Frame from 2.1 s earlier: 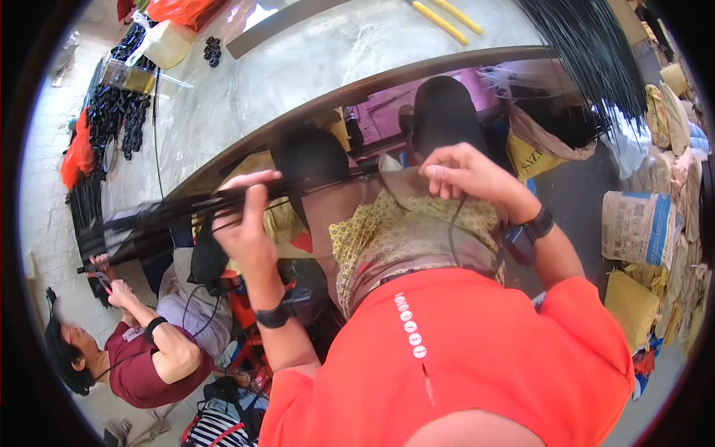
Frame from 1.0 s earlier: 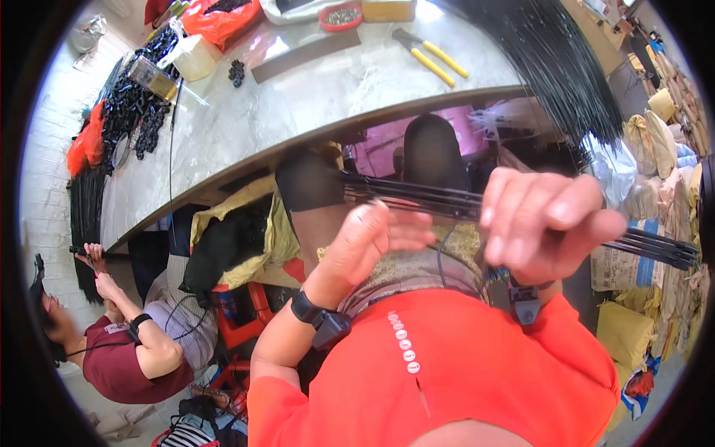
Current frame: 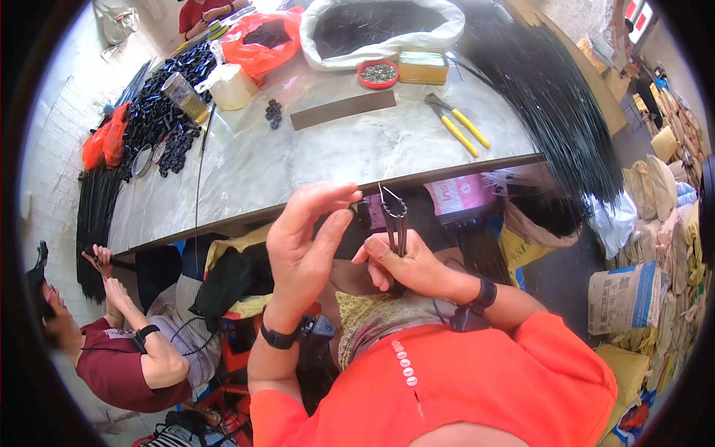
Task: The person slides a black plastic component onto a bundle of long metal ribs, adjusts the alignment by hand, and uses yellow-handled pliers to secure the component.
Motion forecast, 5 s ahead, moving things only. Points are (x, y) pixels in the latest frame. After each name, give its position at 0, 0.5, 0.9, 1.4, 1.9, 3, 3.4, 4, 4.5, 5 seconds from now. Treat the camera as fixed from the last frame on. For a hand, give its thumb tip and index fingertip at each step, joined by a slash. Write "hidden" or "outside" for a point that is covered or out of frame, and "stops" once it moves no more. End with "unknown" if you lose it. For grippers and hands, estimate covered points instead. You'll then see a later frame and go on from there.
wired bundle of black metal ribs: (397, 240) (389, 214) (395, 202) (385, 206) (380, 219) (393, 201) (387, 208) (375, 209) (353, 214) (363, 210)
left hand: (349, 215)/(349, 193) (363, 180)/(378, 160) (372, 159)/(380, 142) (366, 162)/(369, 166) (360, 192)/(358, 180) (370, 172)/(376, 152) (385, 195)/(350, 147) (366, 195)/(344, 164) (344, 211)/(338, 186) (353, 198)/(344, 171)
right hand: (368, 239)/(363, 266) (360, 237)/(358, 242) (399, 160)/(389, 160) (383, 175)/(379, 176) (378, 189)/(375, 183) (402, 162)/(394, 163) (393, 156)/(386, 170) (377, 151)/(370, 162) (351, 161)/(350, 174) (366, 149)/(364, 163)

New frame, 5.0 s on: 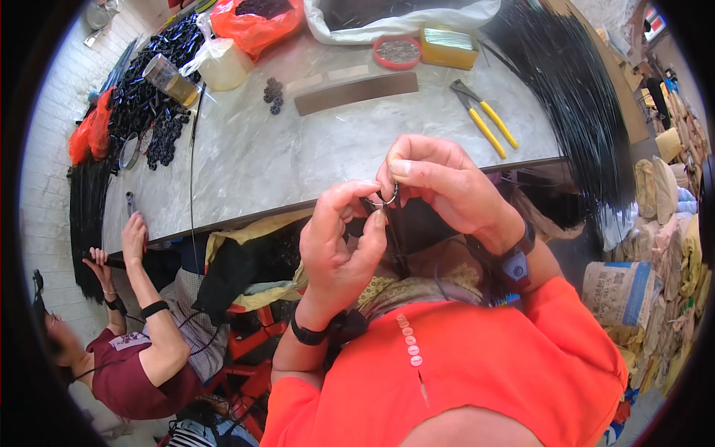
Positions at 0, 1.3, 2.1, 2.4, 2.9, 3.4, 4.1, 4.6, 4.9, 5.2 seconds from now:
wired bundle of black metal ribs: (393, 235) (397, 200) (370, 221) (358, 228) (367, 211) (403, 210) (397, 220) (394, 223) (394, 225) (388, 228)
round black plastic hub: hidden hidden hidden (276, 110) (325, 85) (396, 121) (387, 161) (386, 171) (384, 178) (371, 187)
left hand: (379, 215)/(370, 185) (382, 182)/(373, 163) (376, 199)/(371, 178) (366, 205)/(358, 187) (363, 192)/(348, 161) (393, 183)/(364, 146) (391, 186)/(360, 148) (389, 186)/(366, 152) (387, 189)/(364, 157) (373, 199)/(358, 164)
right hand: (400, 163)/(396, 178) (398, 147)/(395, 157) (291, 113)/(290, 105) (284, 113)/(281, 106) (328, 71)/(321, 78) (409, 108)/(384, 113) (396, 145)/(376, 148) (395, 154)/(379, 162) (394, 169)/(379, 170) (378, 181)/(364, 162)

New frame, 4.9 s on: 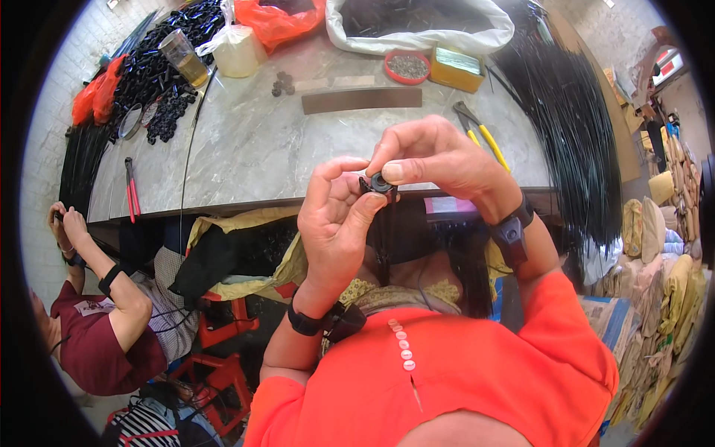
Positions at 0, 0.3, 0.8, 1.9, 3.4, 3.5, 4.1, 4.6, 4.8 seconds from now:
wired bundle of black metal ribs: (383, 229) (377, 231) (363, 243) (365, 249) (410, 230) (411, 230) (420, 231) (416, 227) (415, 226)
round black plastic hub: (380, 182) (366, 190) (328, 200) (318, 215) (427, 187) (429, 190) (440, 192) (442, 184) (439, 186)
left hand: (381, 193)/(363, 160) (367, 201)/(356, 166) (332, 212)/(330, 192) (322, 229)/(314, 203) (414, 202)/(397, 157) (414, 201)/(398, 157) (426, 210)/(416, 184) (423, 195)/(422, 177) (423, 195)/(423, 179)
right hand: (391, 175)/(376, 174) (375, 184)/(363, 165) (356, 207)/(344, 200) (346, 215)/(338, 211) (428, 200)/(428, 178) (429, 201)/(429, 178) (443, 204)/(432, 179) (449, 194)/(441, 172) (445, 196)/(437, 175)

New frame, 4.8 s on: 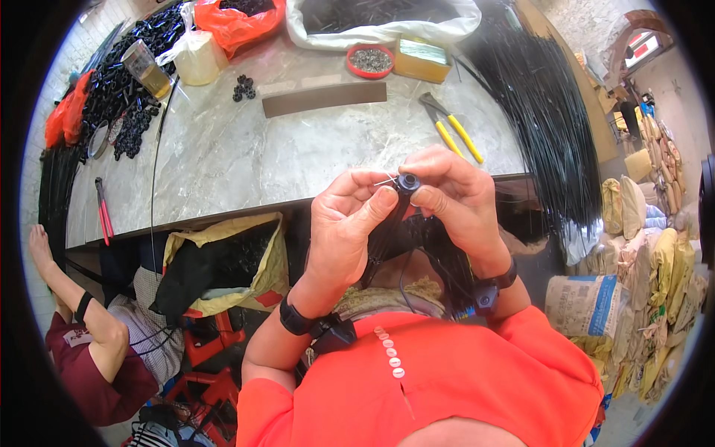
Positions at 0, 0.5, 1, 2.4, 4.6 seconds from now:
wired bundle of black metal ribs: (385, 228) (375, 225) (338, 235) (373, 260) (332, 250)
round black plastic hub: (408, 183) (385, 183) (326, 193) (357, 222) (312, 216)
left hand: (391, 195)/(390, 177) (370, 186)/(373, 167) (336, 206)/(303, 178) (370, 237)/(354, 203) (326, 227)/(312, 201)
right hand: (415, 194)/(405, 172) (390, 206)/(386, 179) (331, 229)/(347, 203) (385, 244)/(394, 226) (453, 144)/(437, 148)

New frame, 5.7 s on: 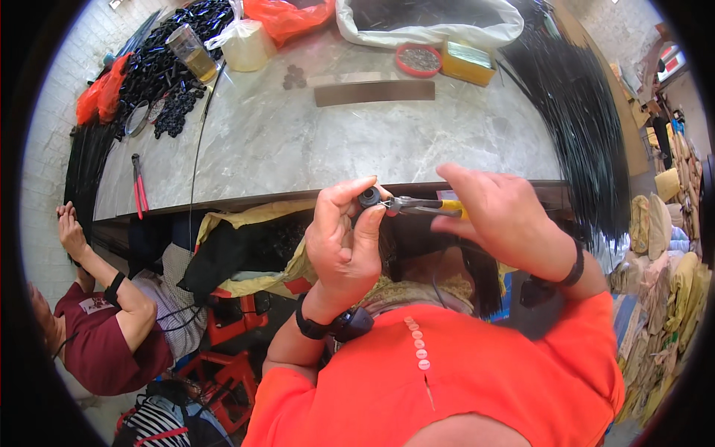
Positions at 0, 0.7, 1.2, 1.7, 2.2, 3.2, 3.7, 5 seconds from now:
wired bundle of black metal ribs: (385, 238) (388, 238) (397, 232) (405, 242) (427, 256) (422, 235) (426, 244) (421, 239)
round black plastic hub: (369, 198) (379, 203) (384, 195) (394, 208) (420, 224) (408, 193) (422, 204) (411, 198)
yellow-handled pliers: (439, 207) (448, 227) (471, 189) (454, 227) (471, 249) (472, 221) (469, 250) (462, 231)
left hand: (381, 207)/(370, 181) (388, 217)/(367, 184) (393, 211)/(381, 186) (405, 227)/(393, 198) (421, 240)/(412, 205) (412, 212)/(406, 183) (421, 224)/(425, 193) (418, 217)/(412, 190)
right hand: (456, 216)/(452, 181) (463, 287)/(461, 236) (480, 205)/(469, 164) (462, 255)/(464, 235) (469, 285)/(477, 265) (476, 235)/(484, 189) (474, 281)/(454, 270) (454, 245)/(455, 225)

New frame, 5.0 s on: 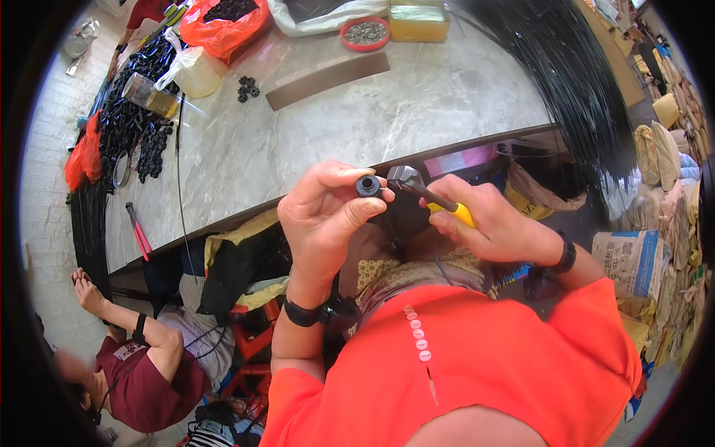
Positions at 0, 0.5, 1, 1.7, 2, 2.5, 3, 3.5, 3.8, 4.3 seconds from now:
wired bundle of black metal ribs: (388, 227) (381, 232) (381, 230) (381, 227) (375, 224) (374, 231) (374, 233) (365, 229) stops
round black plastic hub: (368, 186) (356, 191) (356, 189) (360, 184) (352, 185) (350, 191) (354, 193) (343, 191) (340, 194) (347, 195)
yellow-handled pliers: (440, 205) (430, 200) (431, 198) (439, 191) (434, 196) (432, 211) (441, 210) (436, 196) (425, 197) (427, 195)
left hand: (380, 203)/(366, 176) (370, 210)/(350, 181) (369, 206)/(351, 179) (373, 203)/(355, 175) (366, 206)/(353, 177) (363, 209)/(348, 179) (367, 211)/(351, 180) (357, 208)/(342, 181) (353, 210)/(336, 180) (359, 212)/(342, 183)
right hand: (434, 222)/(431, 200) (436, 209)/(418, 168) (437, 206)/(419, 168) (447, 196)/(437, 172) (431, 217)/(428, 189) (432, 234)/(427, 223) (441, 232)/(451, 231) (448, 220)/(438, 192) (436, 206)/(407, 174) (443, 198)/(414, 168)

